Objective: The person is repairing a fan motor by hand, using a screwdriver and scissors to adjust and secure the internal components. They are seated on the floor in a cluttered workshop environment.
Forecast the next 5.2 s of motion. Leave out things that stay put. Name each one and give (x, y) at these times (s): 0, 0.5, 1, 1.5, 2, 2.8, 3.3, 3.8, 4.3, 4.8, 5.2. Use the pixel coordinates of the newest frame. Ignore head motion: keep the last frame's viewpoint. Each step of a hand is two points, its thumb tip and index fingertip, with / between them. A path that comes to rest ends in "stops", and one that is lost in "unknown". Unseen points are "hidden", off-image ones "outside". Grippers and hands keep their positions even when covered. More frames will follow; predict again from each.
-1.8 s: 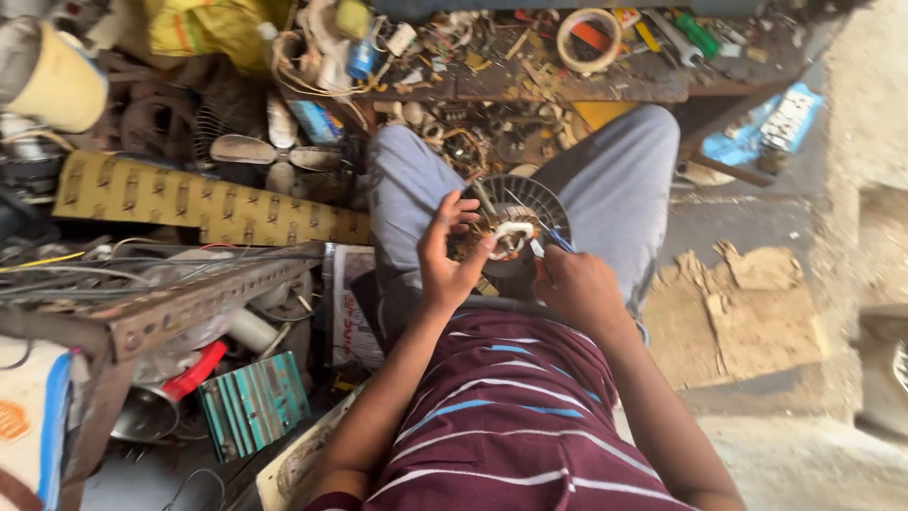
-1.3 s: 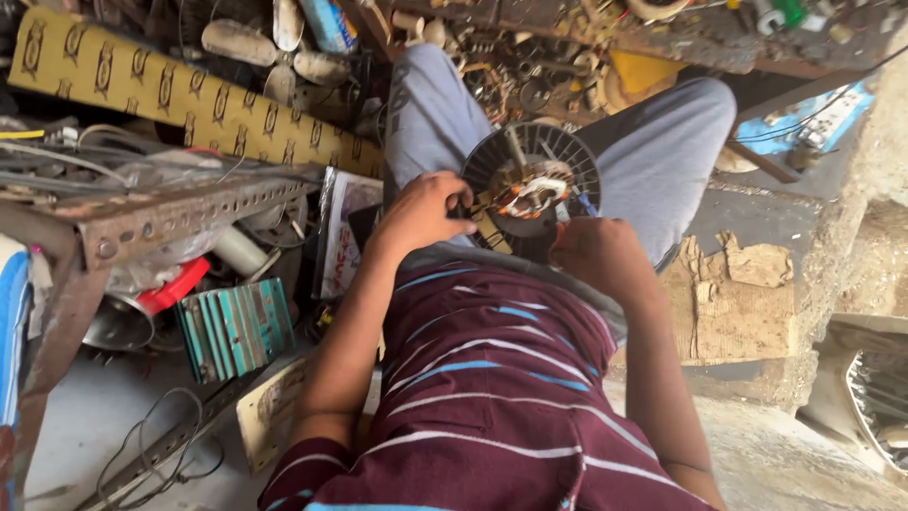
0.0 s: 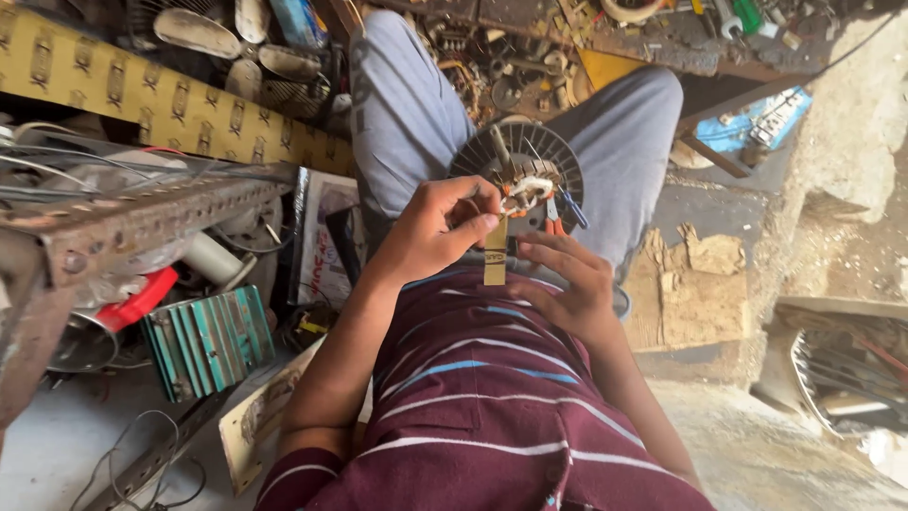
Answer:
small yellow insulation paper strip: (495, 250) (537, 249) (551, 251) (550, 250) (570, 263) (583, 263) (591, 245) (583, 233) (572, 251) (571, 252) (553, 250)
left hand: (497, 218)/(495, 215) (529, 266)/(534, 229) (545, 252)/(538, 238) (541, 255)/(535, 236) (558, 281)/(556, 251) (570, 275)/(568, 267) (567, 258)/(567, 258) (561, 251)/(566, 238) (550, 252)/(547, 241) (556, 254)/(551, 244) (544, 252)/(549, 250)
right hand: (508, 288)/(525, 246) (543, 274)/(553, 259) (552, 263)/(582, 242) (550, 262)/(576, 247) (570, 274)/(572, 265) (580, 273)/(583, 260) (592, 260)/(599, 241) (557, 269)/(596, 218) (574, 271)/(602, 238) (570, 274)/(577, 256) (567, 281)/(575, 255)

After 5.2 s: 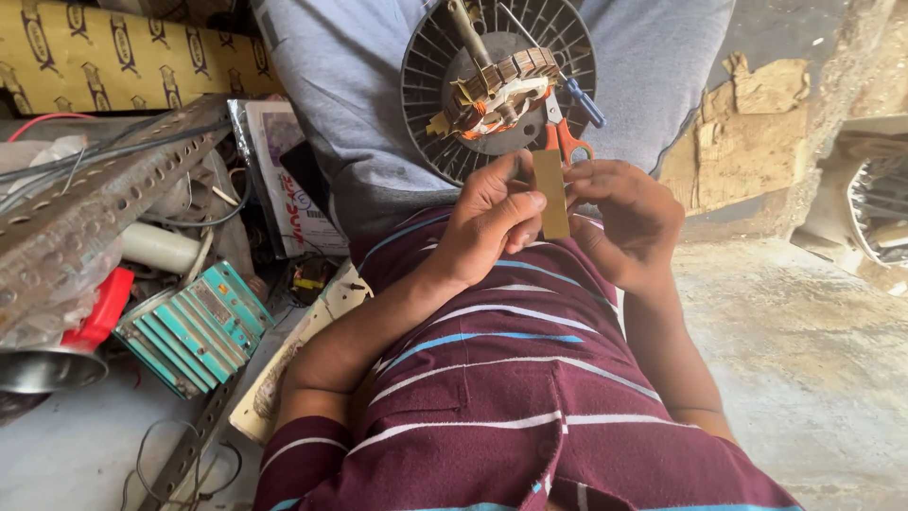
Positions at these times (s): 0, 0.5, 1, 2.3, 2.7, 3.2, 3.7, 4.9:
small yellow insulation paper strip: (550, 194) (568, 206) (574, 206) (565, 215) (567, 226) (564, 232) (558, 242) (555, 262)
left hand: (540, 200)/(546, 194) (563, 220)/(562, 195) (570, 219)/(563, 199) (547, 223)/(549, 210) (562, 231)/(546, 230) (559, 234)/(540, 232) (558, 246)/(543, 240) (556, 268)/(532, 256)
right hand: (574, 228)/(580, 194) (577, 238)/(586, 218) (577, 221)/(593, 188) (572, 220)/(595, 190) (559, 234)/(582, 202) (557, 249)/(557, 217) (547, 250)/(553, 240) (557, 277)/(558, 256)

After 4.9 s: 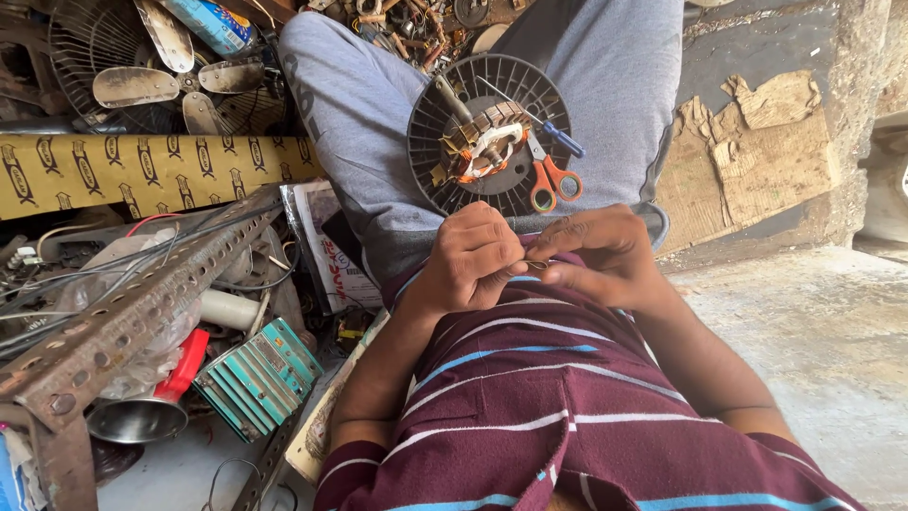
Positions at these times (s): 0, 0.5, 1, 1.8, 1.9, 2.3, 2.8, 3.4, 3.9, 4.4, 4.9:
small yellow insulation paper strip: (536, 264) (549, 288) (546, 290) (531, 263) (541, 255) (534, 243) (577, 191) (611, 174) (531, 162) (483, 145) (492, 146)
left hand: (535, 269)/(516, 263) (550, 287)/(531, 282) (543, 281)/(530, 283) (537, 282)/(522, 265) (544, 271)/(526, 255) (532, 250)/(522, 244) (528, 162)/(493, 65) (511, 139)/(491, 78) (496, 152)/(455, 112) (436, 165)/(419, 116) (438, 167)/(425, 117)
right hand: (541, 278)/(539, 259) (560, 297)/(549, 277) (558, 293)/(546, 277) (542, 271)/(545, 260) (547, 263)/(548, 251) (541, 251)/(539, 236) (588, 192)/(589, 189) (616, 177)/(622, 172) (538, 167)/(541, 158) (491, 149)/(497, 141) (490, 145)/(496, 138)

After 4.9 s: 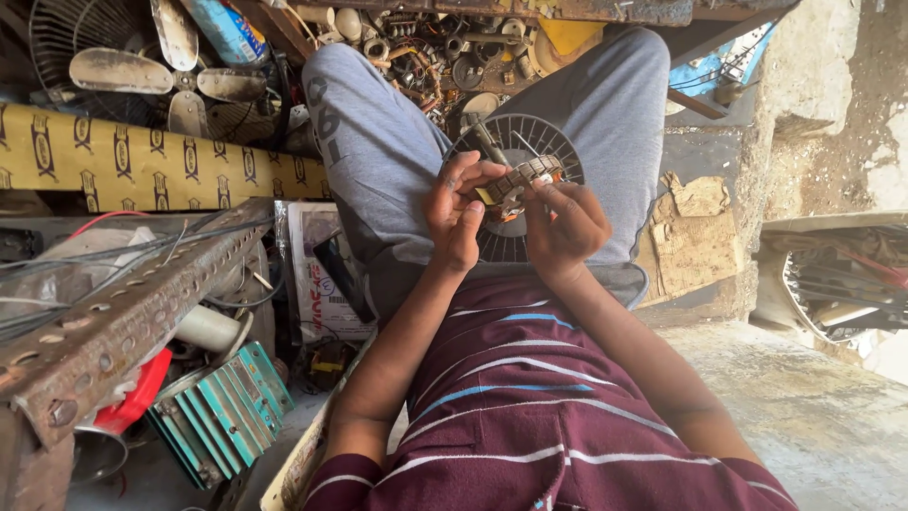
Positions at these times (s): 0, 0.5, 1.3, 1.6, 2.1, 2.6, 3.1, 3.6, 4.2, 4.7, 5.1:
small yellow insulation paper strip: (531, 189) (520, 204) (529, 215) (529, 214) (534, 204) (533, 195) (541, 188) (540, 185) (528, 183) stops
left hand: (477, 199)/(474, 152) (475, 204)/(473, 158) (488, 206)/(482, 163) (488, 206)/(482, 163) (500, 202)/(491, 164) (525, 198)/(509, 168) (514, 195)/(506, 165) (512, 196)/(507, 166) (527, 187)/(516, 178) (528, 187)/(520, 180) (533, 190)/(520, 187)
right hand: (527, 187)/(538, 182) (525, 206)/(527, 200) (531, 221)/(541, 212) (531, 222)/(542, 209) (534, 211)/(543, 200) (539, 202)/(544, 194) (547, 193)/(551, 189) (544, 191)/(549, 185) stops

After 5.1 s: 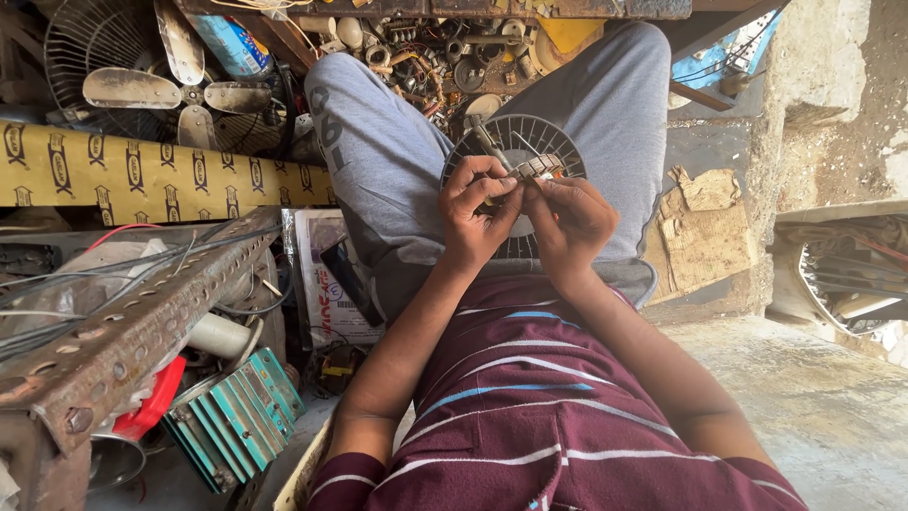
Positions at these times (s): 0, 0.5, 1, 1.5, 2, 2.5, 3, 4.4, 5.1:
copper-wound fan motor stator with shaft: (526, 177) (533, 175) (532, 185) (540, 180) (540, 184) (535, 178) (535, 178) (507, 172) (509, 169)
small yellow insulation paper strip: (524, 180) (530, 180) (545, 187) (552, 188) (552, 196) (568, 206) (563, 218) (519, 177) hidden
left hand: (526, 188)/(513, 186) (522, 183)/(526, 171) (527, 183)/(547, 175) (544, 196)/(556, 184) (543, 192)/(553, 185) (565, 215)/(575, 152) (554, 230)/(540, 176) (493, 194)/(469, 155) (497, 183)/(479, 156)
right hand: (533, 188)/(537, 184) (533, 190)/(541, 179) (538, 195)/(545, 182) (543, 203)/(552, 186) (546, 204)/(556, 188) (565, 215)/(560, 209) (562, 228)/(555, 216) (523, 174)/(525, 174) (515, 169)/(522, 168)

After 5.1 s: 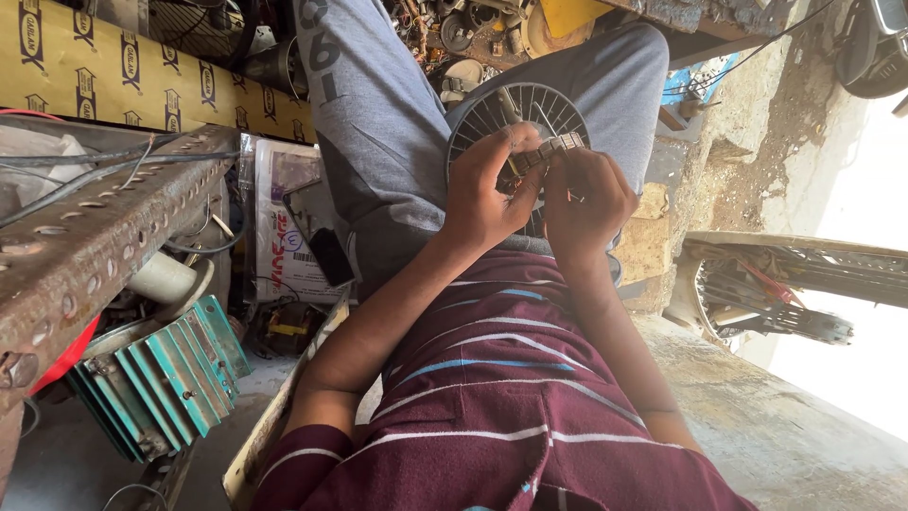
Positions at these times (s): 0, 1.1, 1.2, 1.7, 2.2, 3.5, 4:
copper-wound fan motor stator with shaft: (543, 155) (548, 172) (547, 169) (557, 173) (551, 175) stops
blue-handled screwdriver: (583, 181) (583, 181) (576, 172) (614, 194) (605, 167) (619, 150) (617, 190)
left hand: (540, 166)/(534, 133) (556, 135)/(548, 154) (554, 132)/(544, 149) (557, 142)/(548, 157) (551, 135)/(541, 157) (554, 134)/(542, 155) (549, 142)/(535, 158)
right hand: (558, 156)/(566, 157) (600, 211)/(616, 185) (599, 210)/(606, 181) (641, 215)/(639, 201) (650, 174)/(624, 163) (638, 156)/(629, 153) (659, 194)/(645, 186)

